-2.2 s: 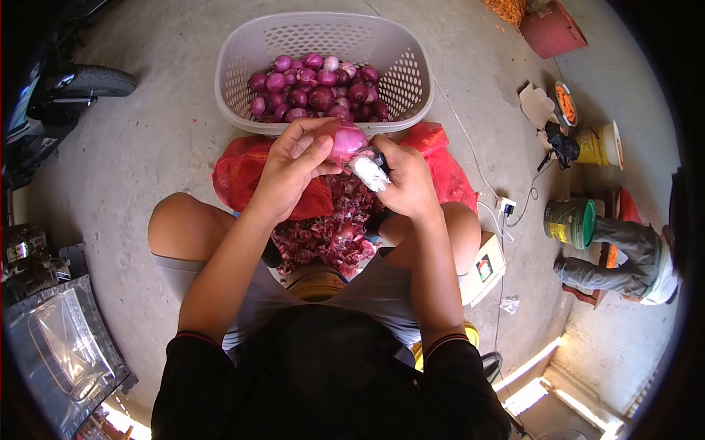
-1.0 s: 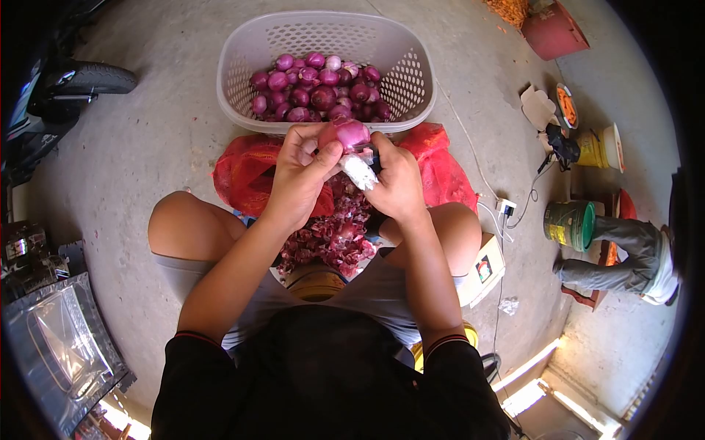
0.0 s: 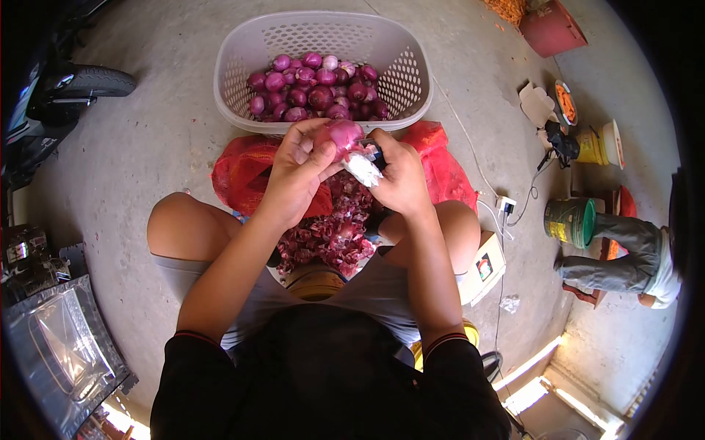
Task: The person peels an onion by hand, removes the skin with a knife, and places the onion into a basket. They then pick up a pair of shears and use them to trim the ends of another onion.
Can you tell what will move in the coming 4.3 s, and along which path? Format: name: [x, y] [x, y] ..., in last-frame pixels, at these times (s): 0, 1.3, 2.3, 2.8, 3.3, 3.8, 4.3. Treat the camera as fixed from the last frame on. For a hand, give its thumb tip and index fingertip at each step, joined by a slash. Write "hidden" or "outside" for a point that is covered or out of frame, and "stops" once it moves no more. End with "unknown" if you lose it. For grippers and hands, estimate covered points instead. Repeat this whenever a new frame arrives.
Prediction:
red onion: [338, 139] [334, 140] [338, 144] [340, 143] [337, 141] [327, 133] [312, 133]
small knife with blue handle: [374, 153] [365, 162] [375, 158] [373, 161] [369, 166] [362, 148] [354, 129]
left hand: [328, 141]/[330, 121] [322, 140]/[326, 134] [313, 131]/[328, 131] [318, 133]/[328, 133] [317, 133]/[326, 132] [304, 123]/[320, 125] [304, 123]/[300, 114]
right hand: [347, 165]/[368, 152] [345, 171]/[355, 151] [354, 168]/[369, 157] [355, 169]/[363, 155] [352, 174]/[356, 156] [378, 157]/[381, 156] [362, 164]/[366, 131]

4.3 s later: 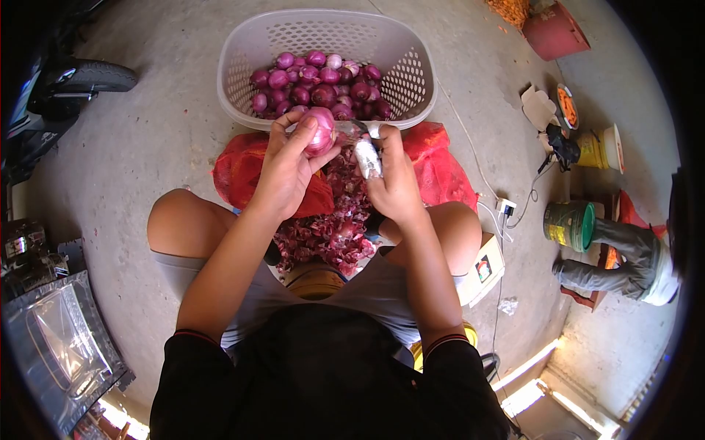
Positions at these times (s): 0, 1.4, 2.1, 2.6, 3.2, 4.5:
left hand: [309, 121]/[305, 112] [338, 143]/[321, 116] [338, 145]/[320, 113] [337, 141]/[319, 110] [347, 164]/[319, 110] [349, 166]/[313, 105]
right hand: [366, 163]/[371, 131] [356, 156]/[367, 131] [351, 161]/[361, 128] [368, 153]/[375, 118] [358, 161]/[365, 118] [370, 146]/[373, 115]

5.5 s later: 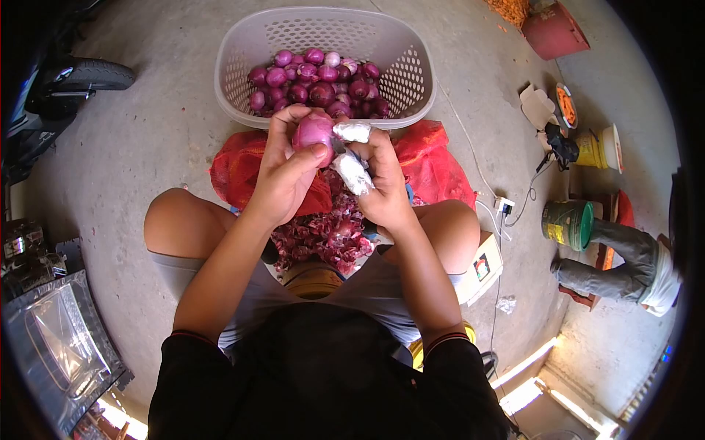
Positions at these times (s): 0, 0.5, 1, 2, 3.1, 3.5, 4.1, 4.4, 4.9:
small knife with blue handle: [344, 150] [351, 145] [344, 152] [372, 169] [345, 150] [349, 147] [344, 149] [347, 149] [344, 144]
left hand: [317, 148]/[309, 107] [300, 144]/[305, 105] [302, 147]/[305, 108] [282, 137]/[305, 94] [312, 164]/[308, 113] [315, 173]/[302, 118] [319, 173]/[299, 119] [310, 172]/[303, 116] [293, 160]/[311, 116]
right hand: [338, 167]/[346, 127] [349, 156]/[361, 119] [329, 168]/[342, 128] [360, 177]/[364, 139] [337, 170]/[351, 131] [338, 163]/[349, 129] [343, 171]/[349, 129] [335, 170]/[345, 127] [334, 165]/[345, 133]

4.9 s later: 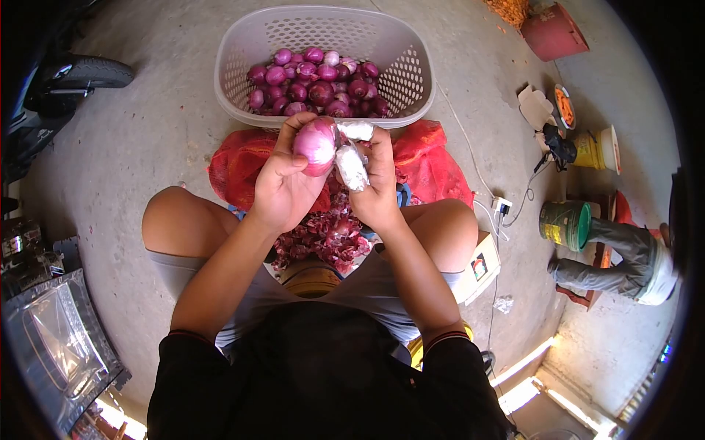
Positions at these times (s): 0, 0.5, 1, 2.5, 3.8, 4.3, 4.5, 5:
red onion: [315, 145] [313, 140] [310, 143] [303, 128] [322, 142] [320, 149] [319, 146] [315, 131]
small knife with blue handle: [345, 142] [343, 148] [341, 151] [357, 156] [358, 143] [355, 146] [354, 144] [348, 135]
left hand: [295, 157]/[312, 114] [286, 153]/[305, 111] [286, 152]/[308, 112] [314, 138]/[299, 104] [315, 166]/[327, 126] [304, 172]/[328, 139] [306, 169]/[326, 130] [311, 157]/[307, 108]
right hand: [335, 163]/[345, 131] [329, 171]/[348, 128] [327, 170]/[343, 130] [352, 174]/[365, 127] [372, 163]/[366, 150] [371, 168]/[361, 154] [369, 167]/[359, 155] [355, 153]/[345, 146]

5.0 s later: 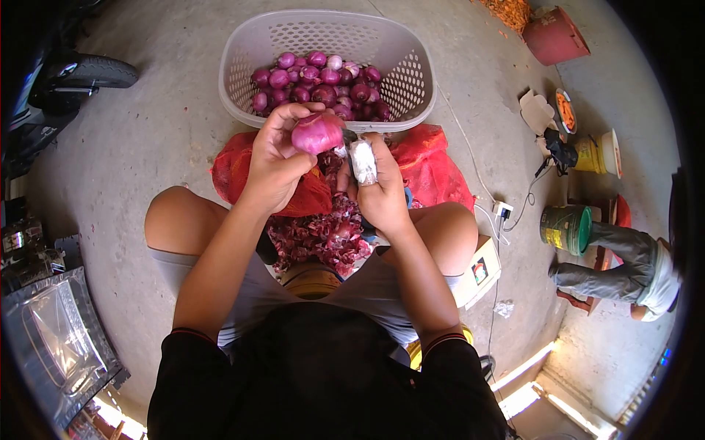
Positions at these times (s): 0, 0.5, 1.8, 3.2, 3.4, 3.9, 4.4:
red onion: [317, 133] [318, 132] [322, 123] [319, 124] [319, 126] [332, 132] [334, 135]
small knife with blue handle: [349, 137] [346, 135] [349, 153] [368, 152] [368, 157] [365, 153] [375, 141]
left hand: [313, 158]/[310, 110] [316, 152]/[308, 114] [316, 134]/[308, 107] [338, 155]/[307, 111] [324, 146]/[314, 124] [332, 154]/[333, 147] [331, 153]/[331, 148]
right hand: [356, 154]/[347, 148] [349, 154]/[340, 145] [341, 172]/[356, 127] [354, 165]/[374, 121] [351, 168]/[368, 125] [357, 171]/[364, 130] [367, 155]/[379, 123]

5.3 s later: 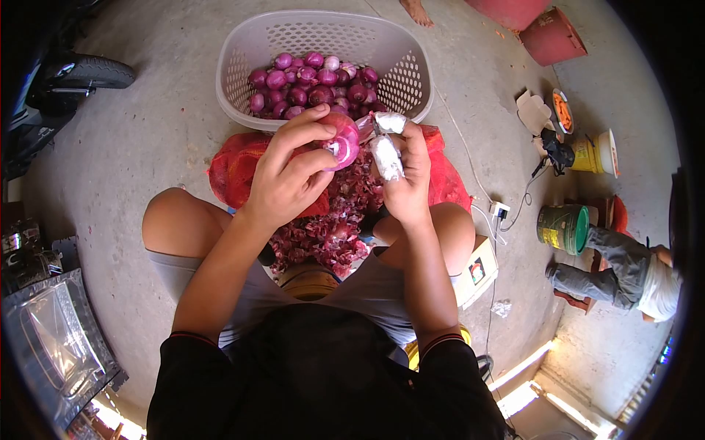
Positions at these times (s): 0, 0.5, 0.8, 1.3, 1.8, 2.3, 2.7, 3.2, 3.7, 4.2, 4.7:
red onion: [337, 141] [335, 139] [338, 142] [337, 141] [309, 123] [325, 127] [327, 131] [326, 130] [326, 135] [326, 135] [331, 140]
small knife with blue handle: [374, 134] [368, 146] [370, 143] [373, 139] [364, 138] [352, 155] [353, 152] [353, 156] [362, 154] [358, 156] [372, 148]
left hand: [334, 160]/[332, 156] [333, 158]/[329, 155] [337, 163]/[333, 160] [339, 162]/[328, 155] [326, 149]/[285, 114] [331, 152]/[306, 114] [328, 151]/[312, 121] [317, 143]/[311, 118] [318, 142]/[316, 122] [315, 139]/[313, 117] [326, 148]/[318, 125]
right hand: [372, 152]/[379, 122] [357, 164]/[368, 123] [365, 154]/[367, 122] [364, 156]/[366, 124] [365, 160]/[368, 127] [343, 168]/[366, 120] [342, 167]/[358, 127] [341, 170]/[364, 122] [348, 166]/[360, 132] [347, 173]/[364, 129] [356, 165]/[371, 126]

